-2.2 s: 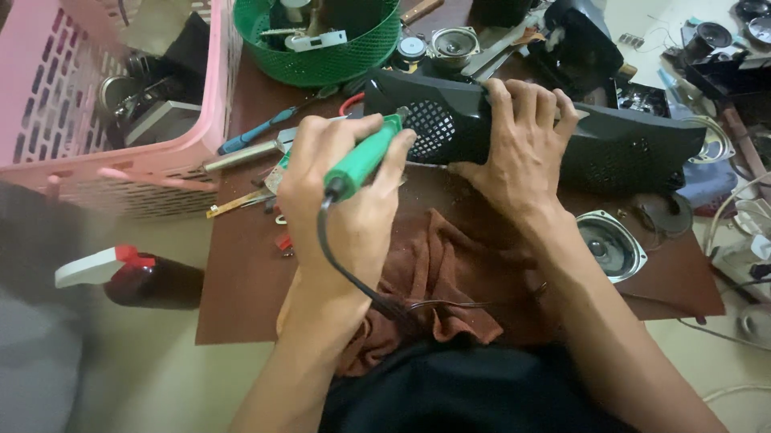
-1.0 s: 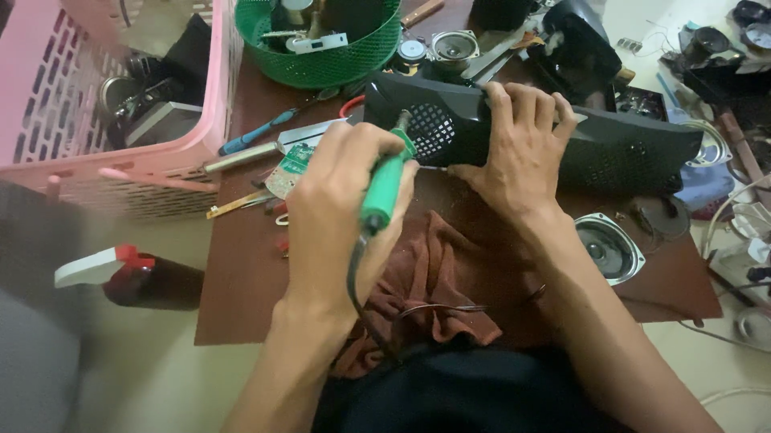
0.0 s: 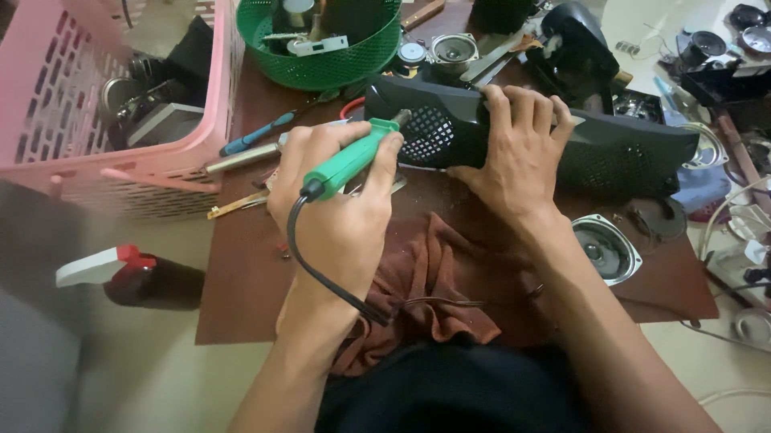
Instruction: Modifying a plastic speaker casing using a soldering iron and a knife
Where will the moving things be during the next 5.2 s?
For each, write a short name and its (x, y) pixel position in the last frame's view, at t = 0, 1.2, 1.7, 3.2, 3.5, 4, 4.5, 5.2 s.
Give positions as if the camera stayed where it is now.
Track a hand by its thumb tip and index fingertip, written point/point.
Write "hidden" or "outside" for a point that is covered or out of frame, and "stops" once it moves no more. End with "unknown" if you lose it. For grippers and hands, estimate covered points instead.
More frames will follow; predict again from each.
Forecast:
green soldering iron: (352, 159) (362, 136) (368, 142) (336, 173) (343, 201) (360, 187) (391, 165) (386, 172)
left hand: (391, 135)/(371, 130) (407, 123)/(379, 123) (410, 129)/(392, 120) (379, 151)/(358, 149) (379, 162)/(362, 171) (398, 158)/(378, 162) (429, 140)/(412, 150) (431, 141)/(410, 153)

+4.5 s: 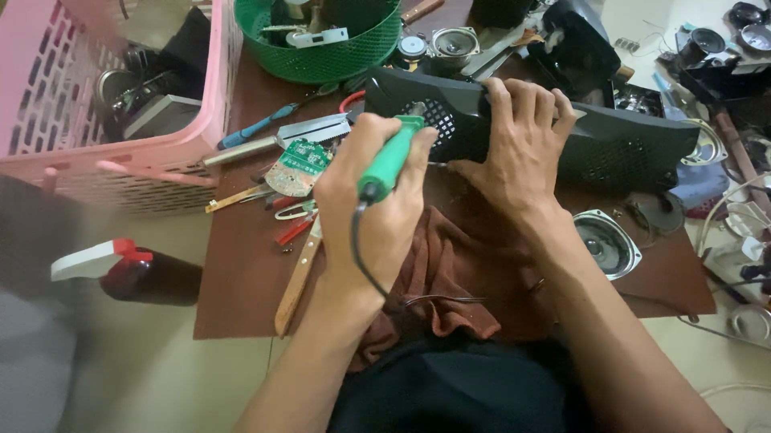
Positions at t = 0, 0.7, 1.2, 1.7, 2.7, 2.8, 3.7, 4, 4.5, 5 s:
green soldering iron: (392, 156) (387, 164) (405, 152) (406, 152) (409, 156) (409, 160) (404, 116) (450, 183) (350, 197) (355, 185)
left hand: (429, 132)/(413, 141) (433, 132)/(410, 144) (442, 128)/(414, 141) (441, 128)/(413, 141) (446, 131)/(416, 150) (440, 136)/(413, 150) (446, 98)/(412, 113) (476, 153)/(450, 167) (386, 162)/(369, 172) (394, 151)/(374, 162)
right hand: (454, 166)/(490, 83) (450, 165)/(487, 85) (450, 161)/(488, 83) (451, 165)/(487, 84) (452, 162)/(490, 84) (451, 165)/(487, 85) (451, 167)/(488, 82) (463, 145)/(490, 85) (451, 163)/(489, 85) (449, 166)/(486, 83)

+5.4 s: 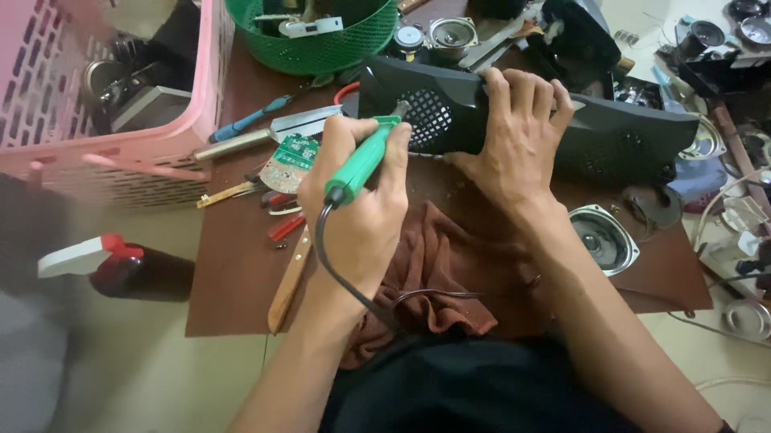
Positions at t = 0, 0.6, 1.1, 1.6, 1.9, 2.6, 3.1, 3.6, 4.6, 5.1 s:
green soldering iron: (364, 160) (383, 152) (382, 148) (381, 148) (390, 157) (389, 159) (395, 152) (396, 156) (395, 172) (388, 177)
left hand: (402, 128)/(379, 141) (416, 126)/(396, 134) (419, 121)/(400, 128) (415, 126)/(397, 130) (427, 131)/(408, 133) (426, 134)/(410, 138) (426, 130)/(409, 132) (427, 136)/(407, 137) (424, 150)/(405, 148) (427, 148)/(407, 147)

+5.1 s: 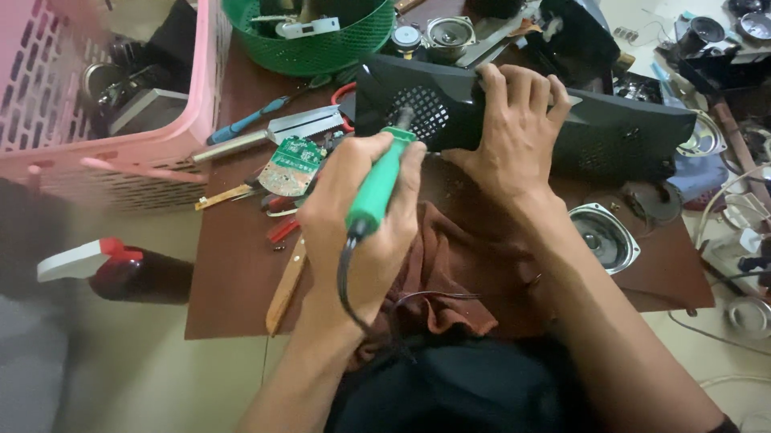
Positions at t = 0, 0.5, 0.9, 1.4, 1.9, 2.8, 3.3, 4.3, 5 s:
green soldering iron: (381, 179) (385, 171) (399, 155) (403, 157) (397, 161) (409, 149) (397, 157) (412, 147) (326, 146)
left hand: (419, 150)/(399, 149) (418, 140)/(399, 141) (428, 134)/(407, 131) (432, 138)/(412, 136) (429, 139)/(407, 135) (443, 126)/(419, 123) (429, 131)/(410, 132) (444, 137)/(422, 117) (360, 123)/(347, 131)

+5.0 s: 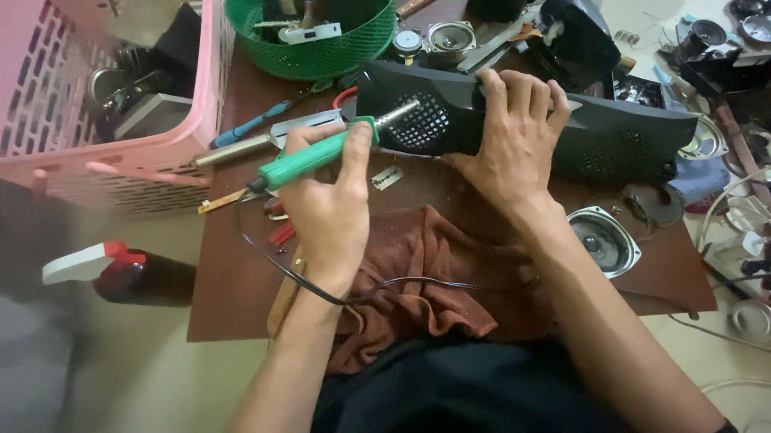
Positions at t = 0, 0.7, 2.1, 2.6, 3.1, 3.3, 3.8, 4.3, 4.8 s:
green soldering iron: (328, 149) (346, 175) (394, 150) (396, 169) (396, 164) (437, 163) (341, 140) (481, 189) (399, 178)
left hand: (361, 127)/(349, 134) (391, 141)/(370, 139) (426, 128)/(419, 132) (433, 141)/(410, 139) (428, 143)/(407, 138) (461, 144)/(437, 146) (372, 113)/(362, 130) (450, 188)/(468, 167) (434, 147)/(412, 146)
right hand: (447, 162)/(484, 76) (447, 161)/(485, 77) (448, 161)/(486, 75) (445, 160)/(485, 74) (448, 156)/(484, 75) (455, 141)/(486, 76) (450, 161)/(486, 73) (484, 117)/(486, 73) (448, 147)/(484, 76)

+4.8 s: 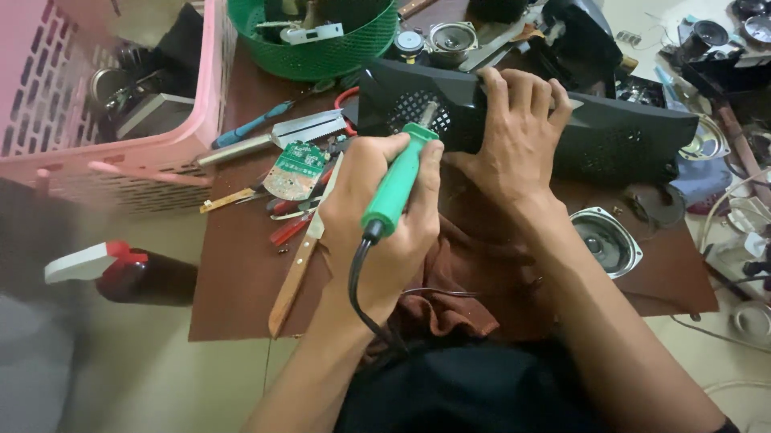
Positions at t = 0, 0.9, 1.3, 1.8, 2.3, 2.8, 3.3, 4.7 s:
green soldering iron: (399, 179) (368, 139) (497, 186) (398, 173) (413, 180) (492, 171) (433, 158) (428, 184)
left hand: (433, 148)/(412, 147) (410, 113)/(397, 122) (472, 176)/(479, 166) (431, 148)/(408, 142) (445, 154)/(428, 149) (483, 146)/(475, 149) (460, 141)/(450, 150) (460, 160)/(438, 159)
right hand: (448, 148)/(484, 77) (448, 161)/(488, 74) (491, 112)/(488, 74) (448, 161)/(486, 77) (448, 149)/(487, 77) (492, 110)/(487, 72) (449, 136)/(489, 77) (467, 147)/(487, 77)

